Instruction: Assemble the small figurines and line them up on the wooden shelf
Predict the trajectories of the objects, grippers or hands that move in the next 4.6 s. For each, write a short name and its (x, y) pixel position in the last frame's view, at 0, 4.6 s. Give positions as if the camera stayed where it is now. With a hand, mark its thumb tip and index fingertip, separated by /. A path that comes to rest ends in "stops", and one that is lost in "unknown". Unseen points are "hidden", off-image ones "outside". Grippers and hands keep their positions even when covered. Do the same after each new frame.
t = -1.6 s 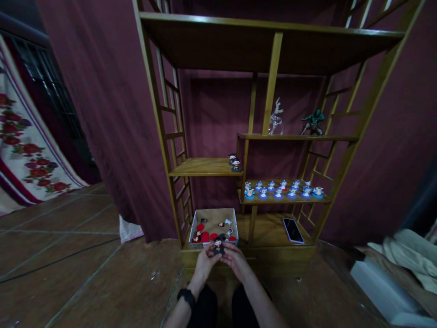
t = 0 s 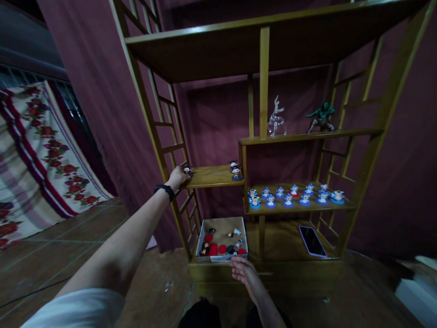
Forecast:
right hand: (237, 264)/(234, 260) (235, 238)/(235, 242)

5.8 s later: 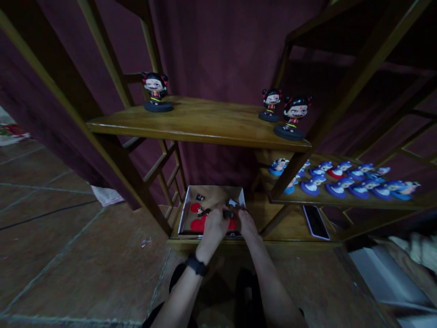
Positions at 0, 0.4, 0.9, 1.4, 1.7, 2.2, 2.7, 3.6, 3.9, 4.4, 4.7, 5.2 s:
black-haired figurine: hidden (223, 211) (224, 204) (236, 197) (232, 198) (229, 201) (227, 202) (225, 202) (222, 201) (228, 205) (227, 209) (223, 206)
dark round figurine base: (226, 214) (200, 207) (208, 205) (222, 205) (224, 205) (223, 208) (221, 209) (220, 209) (220, 209) (222, 212) (221, 215) (218, 214)
left hand: (225, 217)/(227, 211) (199, 207)/(198, 203) (205, 207)/(202, 202) (220, 208)/(217, 205) (223, 208)/(221, 206) (220, 207)/(218, 206) (219, 206)/(216, 207) unknown
right hand: (236, 216)/(231, 215) (226, 215)/(220, 209) (224, 203)/(223, 197) (232, 201)/(237, 192) (230, 202)/(232, 192) (228, 204)/(228, 193) (226, 206)/(227, 195) (225, 209)/(226, 195) (227, 206)/(227, 202) (225, 210)/(225, 206) (225, 215)/(223, 207) (223, 212)/(222, 209)

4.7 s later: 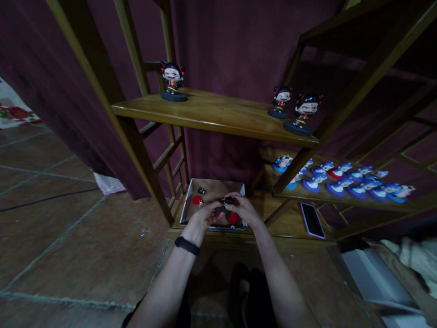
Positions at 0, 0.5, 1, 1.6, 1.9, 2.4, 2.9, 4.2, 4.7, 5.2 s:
black-haired figurine: (229, 201) (225, 198) (228, 198) (236, 204) (238, 206) (246, 212) (238, 204) (232, 204) stops
left hand: (223, 205)/(221, 204) (221, 203)/(217, 202) (228, 205)/(228, 201) (228, 212)/(232, 203) (228, 214)/(234, 204) (236, 219)/(243, 209) (235, 210)/(238, 208) (232, 210)/(229, 208) stops
right hand: (227, 207)/(226, 199) (225, 204)/(224, 202) (229, 204)/(230, 202) (233, 208)/(236, 203) (234, 211)/(236, 206) (241, 215)/(242, 211) (237, 211)/(239, 209) (232, 209)/(234, 209) stops

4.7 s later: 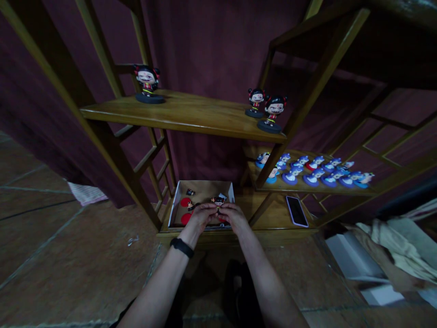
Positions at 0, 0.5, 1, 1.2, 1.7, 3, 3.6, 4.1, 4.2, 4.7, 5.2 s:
left hand: (219, 210)/(216, 207) (220, 210)/(217, 207) (219, 204)/(220, 200) (217, 201)/(218, 199) (217, 199)/(217, 198) (217, 199)/(214, 193) (217, 200)/(215, 195) (215, 201)/(214, 200) (215, 202)/(213, 202) (218, 207)/(216, 201) (219, 212)/(221, 204)
right hand: (219, 209)/(221, 208) (219, 209)/(221, 207) (222, 207)/(225, 202) (223, 204)/(223, 200) (226, 202)/(222, 201) (227, 198)/(226, 191) (223, 200)/(222, 197) (220, 202)/(220, 202) (218, 204)/(219, 202) (220, 202)/(219, 201) (222, 201)/(220, 199)

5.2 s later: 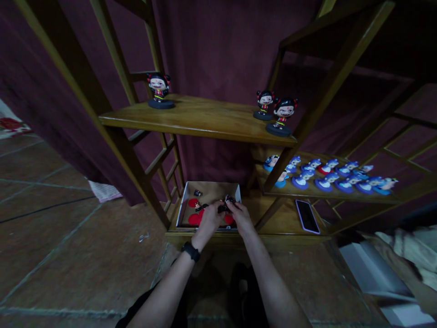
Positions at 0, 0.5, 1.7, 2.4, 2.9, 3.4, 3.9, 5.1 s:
left hand: (226, 214)/(228, 206) (226, 213)/(226, 203) (226, 211)/(223, 205) (226, 210)/(223, 201) (223, 208)/(224, 200) (220, 204)/(222, 200) (219, 200)/(223, 204) (230, 210)/(224, 204)

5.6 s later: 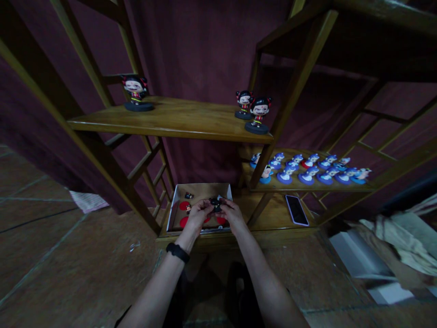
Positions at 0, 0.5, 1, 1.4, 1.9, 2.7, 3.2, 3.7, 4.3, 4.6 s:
black-haired figurine: (216, 204) (219, 202) (216, 201) (216, 200) (216, 199) (218, 253) (211, 296) (226, 300) (218, 309) (219, 300)
dark round figurine base: (216, 206) (216, 207) (215, 209) (216, 208) (216, 207) (219, 267) (211, 314) (226, 317) (218, 324) hidden
left hand: (215, 206)/(213, 203) (217, 207)/(215, 203) (213, 207)/(212, 203) (215, 208)/(212, 203) (214, 207)/(212, 202) (219, 276)/(216, 256) (214, 327)/(209, 296) outside/(223, 303) outside/(221, 302) (224, 322)/(218, 294)
right hand: (220, 204)/(220, 200) (219, 205)/(220, 201) (219, 205)/(219, 202) (218, 205)/(218, 201) (220, 206)/(220, 201) (226, 268)/(224, 255) (222, 317)/(218, 293) (237, 326)/(232, 300) outside/(223, 303) (225, 323)/(219, 299)

